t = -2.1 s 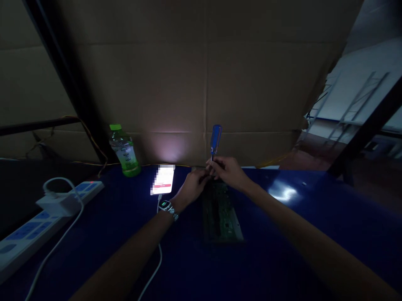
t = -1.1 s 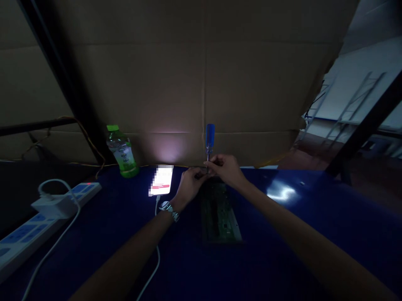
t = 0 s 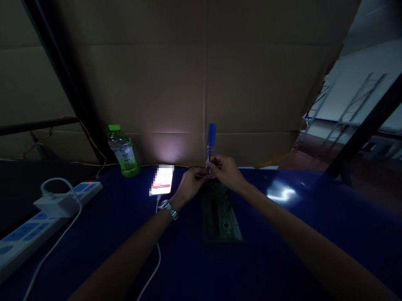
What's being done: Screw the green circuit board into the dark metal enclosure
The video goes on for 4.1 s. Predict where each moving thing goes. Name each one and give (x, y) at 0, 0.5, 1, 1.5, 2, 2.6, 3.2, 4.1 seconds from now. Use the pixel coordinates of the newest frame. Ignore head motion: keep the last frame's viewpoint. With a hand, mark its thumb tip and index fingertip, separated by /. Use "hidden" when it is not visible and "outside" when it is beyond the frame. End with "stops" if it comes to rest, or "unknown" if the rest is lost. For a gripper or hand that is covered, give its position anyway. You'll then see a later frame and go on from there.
blue-handled screwdriver: (210, 149) (212, 149) (214, 149) (245, 167) (246, 172) (248, 172) (246, 173) (244, 172)
left hand: (210, 176)/(212, 177) (211, 178)/(211, 178) (209, 178)/(211, 176) (206, 193)/(206, 188) (206, 190)/(208, 192) (204, 185)/(206, 186) (201, 182)/(205, 180) (191, 188)/(195, 187)
right hand: (207, 163)/(207, 167) (207, 165)/(208, 168) (208, 166)/(208, 170) (230, 173)/(231, 175) (230, 175)/(232, 178) stops

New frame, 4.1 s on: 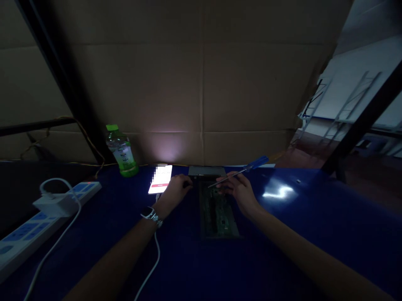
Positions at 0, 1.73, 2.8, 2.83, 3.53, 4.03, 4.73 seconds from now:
blue-handled screwdriver: (241, 171) (244, 154) (221, 150) (221, 150) (217, 149) stops
dark metal enclosure with green circuit board: (217, 212) (221, 217) stops
left hand: (190, 187)/(193, 186) (211, 184)/(216, 187) (214, 181)/(217, 180) (214, 181)/(217, 180) (213, 181)/(215, 182) (212, 180)/(213, 181) (217, 176)/(217, 178)
right hand: (227, 174)/(230, 176) (228, 165)/(231, 168) (215, 157)/(218, 160) (216, 156)/(219, 160) (214, 153)/(218, 157) (212, 159)/(214, 163) (211, 160)/(212, 164)

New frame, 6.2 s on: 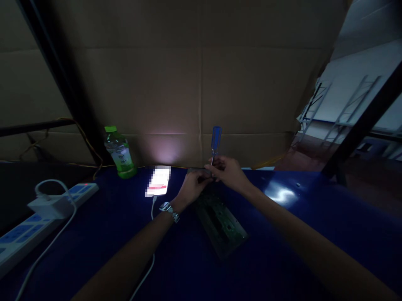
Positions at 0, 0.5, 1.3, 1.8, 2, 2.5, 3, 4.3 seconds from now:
blue-handled screwdriver: (214, 150) (213, 151) (218, 152) (238, 162) (242, 165) (242, 170) (238, 173) (235, 175)
left hand: (212, 180)/(214, 181) (212, 180)/(214, 183) (209, 180)/(213, 181) (208, 194)/(211, 191) (207, 194)/(211, 194) (197, 183)/(199, 185) (197, 182)/(199, 183) (193, 181)/(194, 182)
right hand: (208, 166)/(209, 166) (208, 167)/(208, 166) (210, 167)/(211, 171) (225, 168)/(225, 172) (229, 169)/(229, 173) (230, 172)/(230, 176) (225, 175)/(225, 180) (222, 178)/(222, 182)

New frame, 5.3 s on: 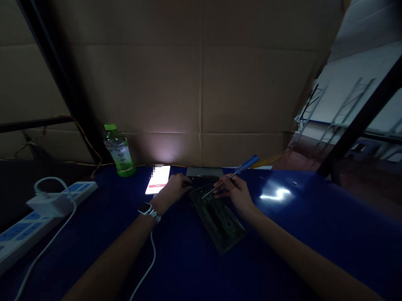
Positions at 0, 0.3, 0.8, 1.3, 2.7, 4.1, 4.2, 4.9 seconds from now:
blue-handled screwdriver: (234, 174) (234, 174) (241, 169) (246, 166) (212, 151) stops
left hand: (190, 187)/(192, 185) (187, 185)/(194, 187) (199, 189)/(202, 185) (215, 224)/(214, 210) (207, 180)/(213, 180) (208, 182)/(211, 182) (208, 182)/(211, 182) (201, 185)/(207, 188)
right hand: (221, 176)/(222, 181) (221, 176)/(222, 181) (229, 170)/(229, 174) (234, 166)/(234, 170) (205, 162)/(205, 165) (208, 160)/(211, 161) (209, 158)/(214, 160) (209, 156)/(211, 159)

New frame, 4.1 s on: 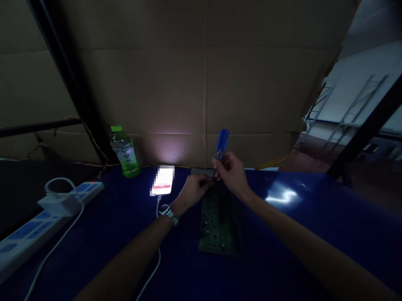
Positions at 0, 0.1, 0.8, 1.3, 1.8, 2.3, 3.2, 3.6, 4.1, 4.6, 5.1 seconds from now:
left hand: (213, 183)/(216, 184) (213, 183)/(216, 184) (206, 186)/(212, 190) (207, 187)/(214, 186) (203, 188)/(209, 192) (206, 187)/(213, 190) (213, 183)/(213, 185) stops
right hand: (213, 161)/(216, 162) (214, 159)/(219, 161) (215, 157)/(216, 161) (214, 157)/(215, 158) (210, 157)/(215, 162) (213, 157)/(213, 161) (209, 164)/(211, 167) (209, 164)/(209, 170) stops

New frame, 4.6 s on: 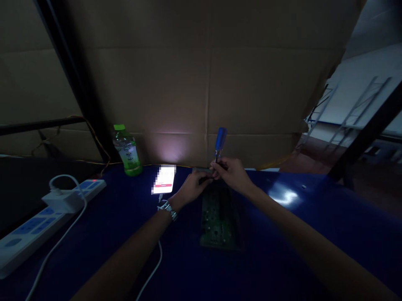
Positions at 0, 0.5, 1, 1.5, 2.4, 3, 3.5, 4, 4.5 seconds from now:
blue-handled screwdriver: (218, 151) (216, 151) (217, 151) (217, 151) (245, 171) (245, 175) (249, 179) (253, 183) (248, 182)
left hand: (213, 181)/(216, 182) (213, 181)/(216, 182) (213, 182)/(217, 183) (212, 182)/(215, 183) (205, 201)/(206, 199) (204, 195)/(207, 197) (209, 184)/(208, 189) (197, 176)/(198, 178) (195, 186)/(198, 188)
right hand: (211, 165)/(211, 169) (210, 166)/(210, 170) (211, 165)/(209, 170) (212, 166)/(211, 169) (231, 176)/(232, 179) (229, 179)/(230, 183) (234, 178)/(233, 180) (234, 177)/(232, 180) (231, 180)/(229, 182)

